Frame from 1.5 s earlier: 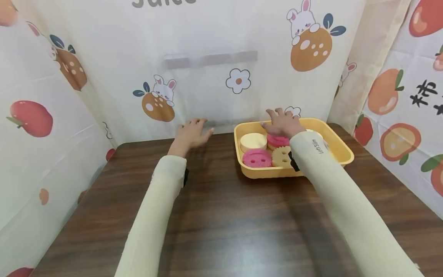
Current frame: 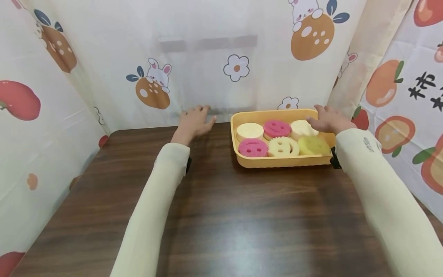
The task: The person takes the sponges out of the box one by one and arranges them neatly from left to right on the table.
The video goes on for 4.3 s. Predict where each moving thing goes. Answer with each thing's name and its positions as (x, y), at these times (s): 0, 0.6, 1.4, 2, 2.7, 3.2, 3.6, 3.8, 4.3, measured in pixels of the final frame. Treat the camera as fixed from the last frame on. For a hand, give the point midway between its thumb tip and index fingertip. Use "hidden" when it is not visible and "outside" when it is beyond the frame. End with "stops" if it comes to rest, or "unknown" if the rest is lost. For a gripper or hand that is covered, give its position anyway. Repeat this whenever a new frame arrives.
left hand: (213, 111) (222, 114) (233, 118) (244, 120) (251, 121) (254, 122) (256, 125) stops
right hand: (314, 112) (323, 116) (330, 124) unknown

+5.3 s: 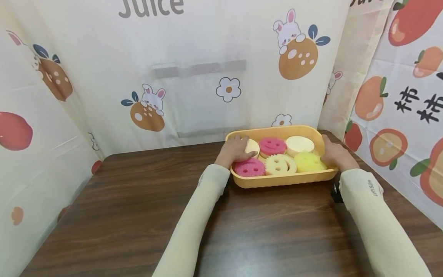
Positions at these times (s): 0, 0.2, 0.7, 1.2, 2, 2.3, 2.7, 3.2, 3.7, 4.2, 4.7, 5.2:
round cream sponge: (250, 148) (250, 148) (250, 148) (250, 147) (248, 147) (248, 146) (247, 144) (247, 143) (245, 139) (243, 137) (237, 135) (232, 137)
left hand: (253, 145) (253, 145) (253, 144) (252, 143) (249, 138) (248, 137) (247, 135) (245, 133) (243, 129) (240, 127) (234, 124) (227, 125)

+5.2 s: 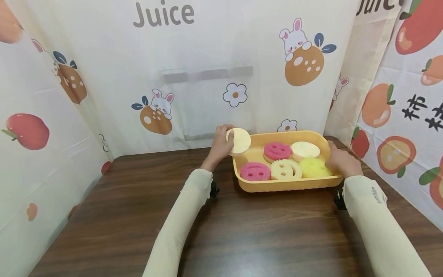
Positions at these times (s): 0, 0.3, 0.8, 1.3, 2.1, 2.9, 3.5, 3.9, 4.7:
round cream sponge: (238, 142) (234, 141) (223, 141) (216, 143) (203, 143) (188, 147) (173, 152) (165, 155) (160, 162)
left hand: (233, 129) (229, 129) (218, 129) (210, 131) (197, 132) (181, 136) (164, 141) (155, 145) (148, 154)

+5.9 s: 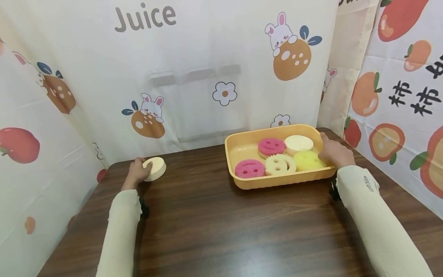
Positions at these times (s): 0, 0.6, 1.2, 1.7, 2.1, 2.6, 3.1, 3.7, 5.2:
left hand: (145, 162) (145, 158) (154, 147) (157, 144) (166, 140) (180, 137) (189, 138) (204, 141) (228, 146)

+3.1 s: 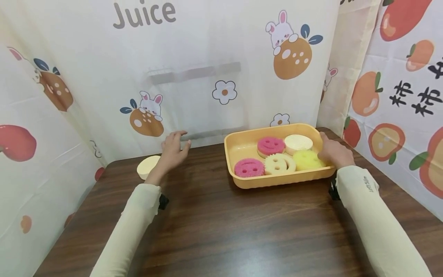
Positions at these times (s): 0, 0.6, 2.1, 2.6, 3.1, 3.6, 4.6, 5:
left hand: (188, 137) (203, 139) (228, 145) (233, 147) (240, 149) (245, 152) (253, 153) (254, 155)

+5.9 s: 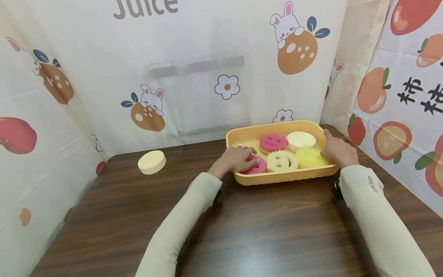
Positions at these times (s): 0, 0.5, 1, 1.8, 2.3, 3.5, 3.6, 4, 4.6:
left hand: (258, 159) (259, 161) (259, 162) (259, 161) (258, 159) (256, 153) (255, 153) (254, 152) (253, 149)

